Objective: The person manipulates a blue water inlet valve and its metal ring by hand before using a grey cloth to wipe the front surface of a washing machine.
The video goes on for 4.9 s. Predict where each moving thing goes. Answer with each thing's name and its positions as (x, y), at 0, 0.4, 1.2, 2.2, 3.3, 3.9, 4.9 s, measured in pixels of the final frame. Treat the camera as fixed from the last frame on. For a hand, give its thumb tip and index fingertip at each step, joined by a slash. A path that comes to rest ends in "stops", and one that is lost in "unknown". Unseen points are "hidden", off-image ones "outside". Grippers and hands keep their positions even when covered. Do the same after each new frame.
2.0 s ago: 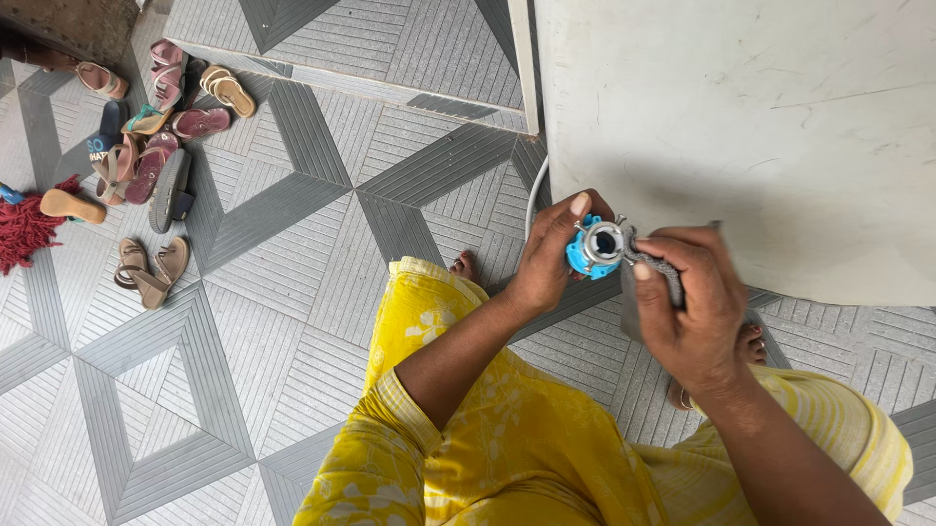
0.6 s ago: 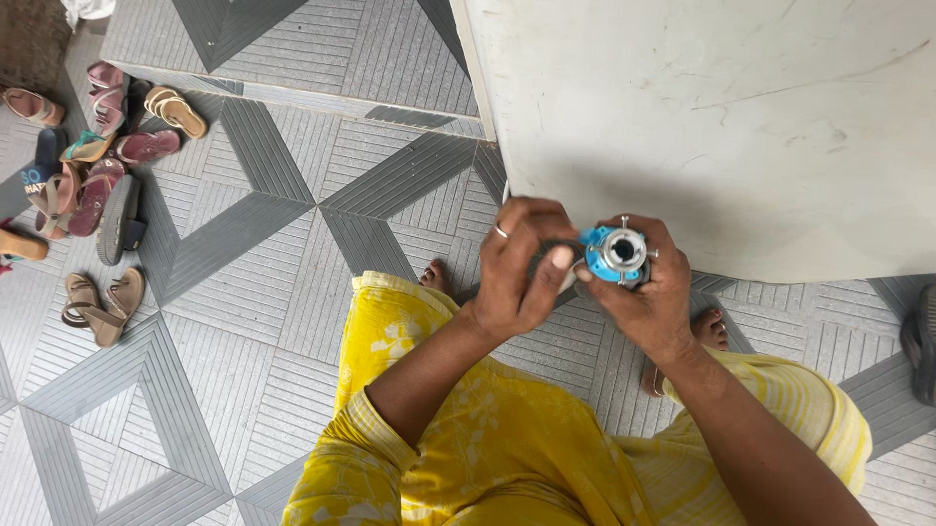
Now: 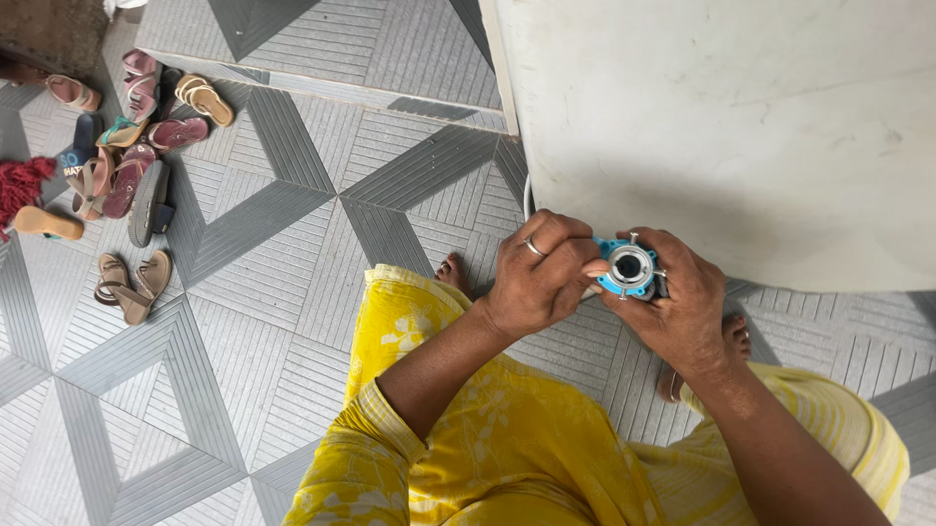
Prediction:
blue inlet valve with metal ring and hose: (626, 269) (629, 261) (632, 251) (639, 245) (624, 255) (627, 235) (625, 290)
grey cloth: (658, 288) (632, 324) (632, 326) (630, 318) (624, 324) (631, 321) hidden
left hand: (615, 268)/(592, 257) (604, 251)/(592, 251) (605, 247)/(597, 255) (608, 255)/(603, 248) (590, 249)/(587, 263) (621, 264)/(586, 247) (601, 263)/(618, 259)
right hand: (594, 284)/(628, 235) (600, 274)/(628, 233) (599, 267)/(630, 225) (606, 261)/(638, 221) (592, 272)/(627, 228) (604, 247)/(637, 218) (604, 307)/(612, 260)

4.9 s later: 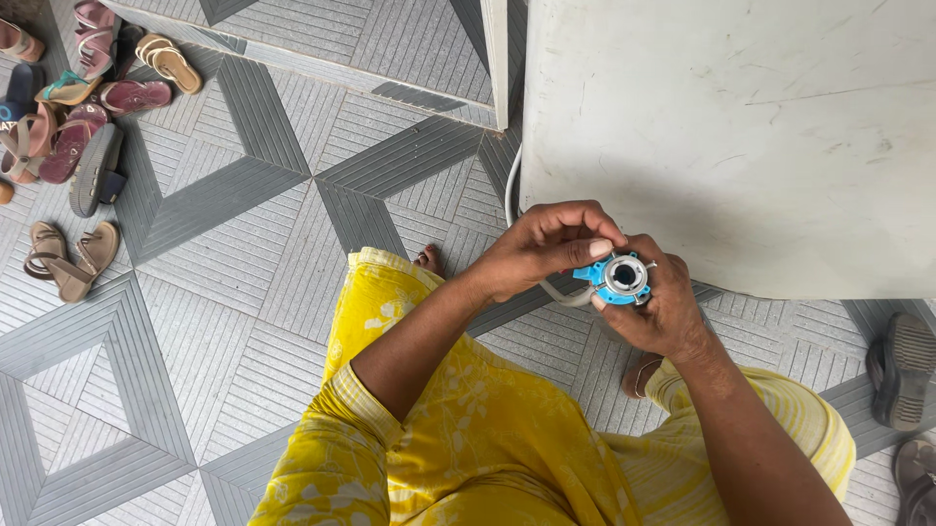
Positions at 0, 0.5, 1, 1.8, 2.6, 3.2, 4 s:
blue inlet valve with metal ring and hose: (620, 278) (616, 282) (612, 278) (618, 271) (610, 256) (630, 217) (629, 215)
grey cloth: hidden hidden hidden hidden (602, 315) (617, 300) (621, 300)
left hand: (603, 248)/(619, 246) (613, 251)/(607, 264) (604, 246)/(600, 256) (604, 230)/(612, 246) (604, 217)/(606, 240) (610, 213)/(596, 220) (611, 212)/(599, 222)
right hand: (597, 294)/(607, 250) (593, 298)/(606, 261) (594, 292)/(607, 251) (592, 286)/(608, 251) (590, 276)/(611, 245) (608, 233)/(633, 226) (610, 234)/(637, 224)

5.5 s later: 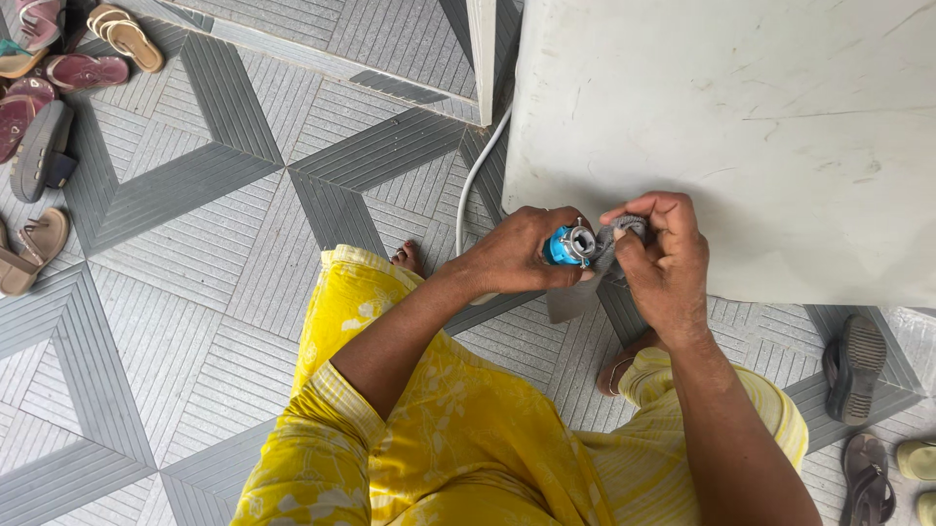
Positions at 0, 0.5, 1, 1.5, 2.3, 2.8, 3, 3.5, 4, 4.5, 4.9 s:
blue inlet valve with metal ring and hose: (572, 245) (568, 246) (573, 245) (574, 251) (576, 248) (572, 249) (572, 231) (584, 207) (581, 216) (584, 206) (582, 194)
grey cloth: (597, 263) (574, 279) (581, 286) (580, 289) (587, 286) (596, 291) (605, 285) (574, 288) (566, 276) (577, 263) (619, 209)
left hand: (583, 284)/(580, 244) (569, 277)/(568, 243) (569, 272)/(566, 233) (569, 275)/(567, 238) (577, 270)/(572, 230) (575, 267)/(570, 227) (600, 262)/(580, 216) (580, 194)/(602, 185) (569, 190)/(596, 190) (574, 190)/(600, 185) (562, 178)/(596, 168)
right hand: (622, 231)/(629, 206) (596, 254)/(591, 238) (597, 253)/(597, 233) (595, 252)/(595, 238) (600, 248)/(602, 236) (598, 252)/(598, 239) (627, 237)/(626, 224) (607, 224)/(611, 217) (616, 216)/(616, 200) (623, 204)/(629, 197) (598, 227)/(611, 201)

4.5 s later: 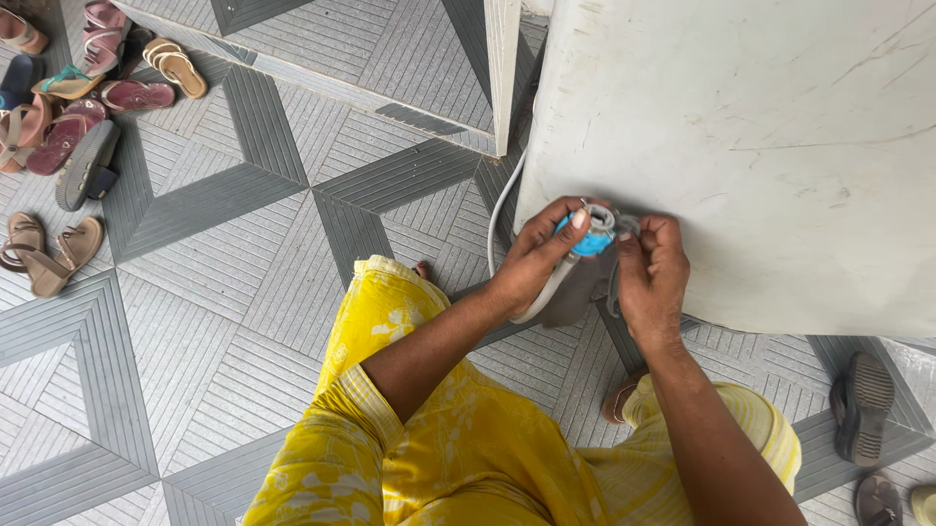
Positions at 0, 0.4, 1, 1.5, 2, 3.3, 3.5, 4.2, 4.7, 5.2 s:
blue inlet valve with metal ring and hose: (589, 231) (588, 220) (660, 252) (688, 252) (688, 284) (752, 267) (637, 257) (691, 278) (742, 298) hidden
grey cloth: (582, 285) (622, 235) (586, 322) (600, 292) (565, 226) (619, 349) (602, 349) (564, 257) (623, 322) (547, 226)
left hand: (581, 215)/(605, 213) (570, 203)/(601, 197) (590, 262)/(598, 260) (595, 277)/(612, 272) (569, 263)/(577, 248) (607, 342)/(605, 330) (622, 297)/(623, 294) (560, 286)/(550, 277) (642, 338)/(629, 329) (577, 261)/(573, 246)
right hand: (626, 232)/(632, 225) (603, 250)/(615, 227) (636, 270)/(652, 241) (649, 258)/(702, 201) (645, 279)/(697, 250) (735, 282)/(705, 238) (610, 272)/(607, 237) (820, 402)/(788, 327) (664, 320)/(665, 298) (900, 448)/(895, 400)

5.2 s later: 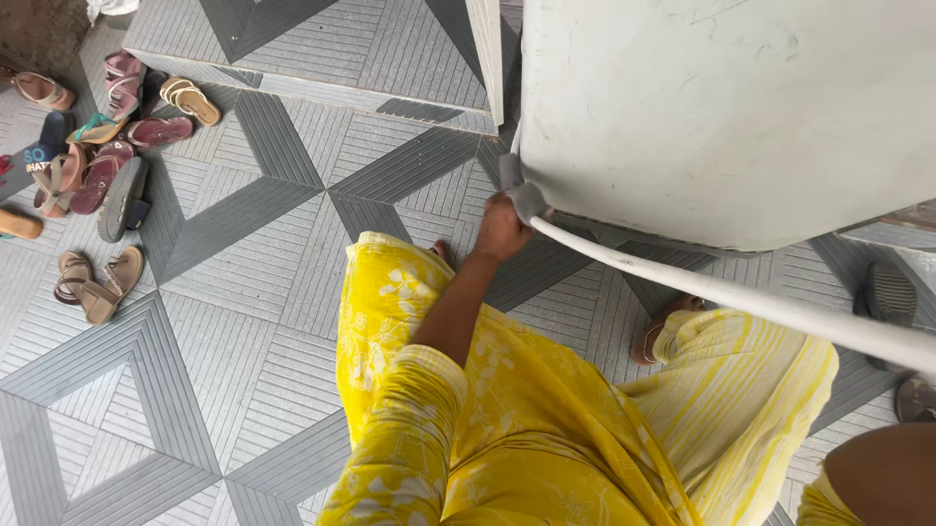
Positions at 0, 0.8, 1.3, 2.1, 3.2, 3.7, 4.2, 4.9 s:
blue inlet valve with metal ring and hose: hidden hidden (662, 158) (554, 141) (516, 131) (502, 130) (534, 159) (510, 130)
grey cloth: (522, 191) (532, 202) (598, 190) (542, 171) (525, 193) (515, 240) (552, 215) (555, 189)
left hand: (554, 218)/(550, 206) (569, 226)/(560, 222) (622, 219)/(616, 186) (556, 200)/(554, 187) (515, 138)/(540, 127) (502, 152)/(525, 128) (540, 188)/(545, 156) (518, 145)/(528, 128)
right hand: (762, 241)/(767, 216) (740, 219)/(799, 158) (635, 150)/(628, 157) (522, 172)/(537, 128) (543, 178)/(528, 170) (515, 253)/(516, 243) (540, 221)/(533, 213) (551, 200)/(543, 201)

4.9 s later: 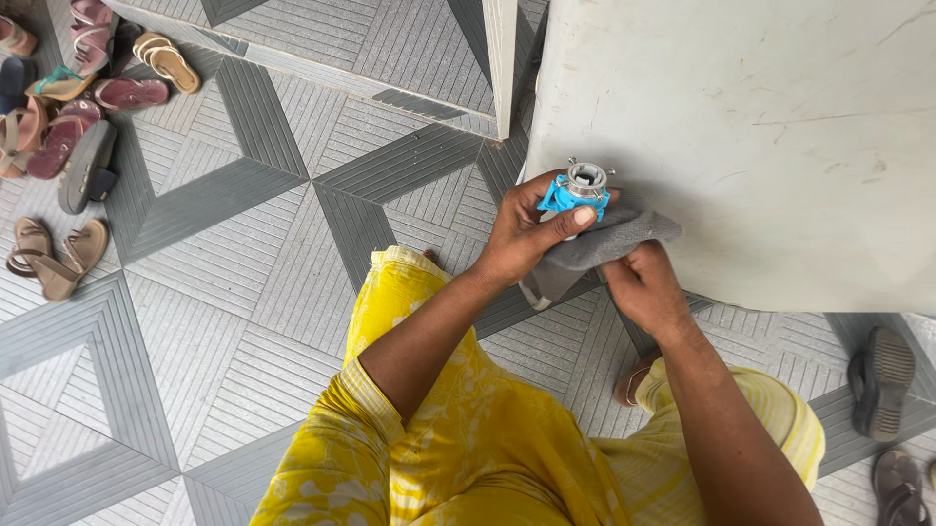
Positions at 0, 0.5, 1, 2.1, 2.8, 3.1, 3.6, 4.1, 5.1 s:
blue inlet valve with metal ring and hose: (579, 191) (560, 178) (563, 185) (611, 193) (591, 198) (574, 208) (569, 225) (572, 248) (586, 242)
grey cloth: (607, 241) (613, 233) (588, 251) (606, 240) (620, 243) (599, 271) (600, 290) (602, 283) (619, 269)
left hand: (590, 215)/(600, 188) (563, 188)/(578, 176) (564, 191)/(582, 178) (556, 184)/(611, 194) (548, 184)/(588, 192) (541, 185)/(590, 201) (549, 176)/(605, 213) (572, 185)/(614, 220) (549, 200)/(579, 226)
right hand: (600, 254)/(590, 252) (630, 227)/(610, 214) (633, 228)/(621, 217) (581, 238)/(574, 215) (654, 227)/(648, 198) (623, 239)/(620, 214) (619, 256)/(619, 230) (636, 247)/(638, 228) (576, 264)/(617, 243)

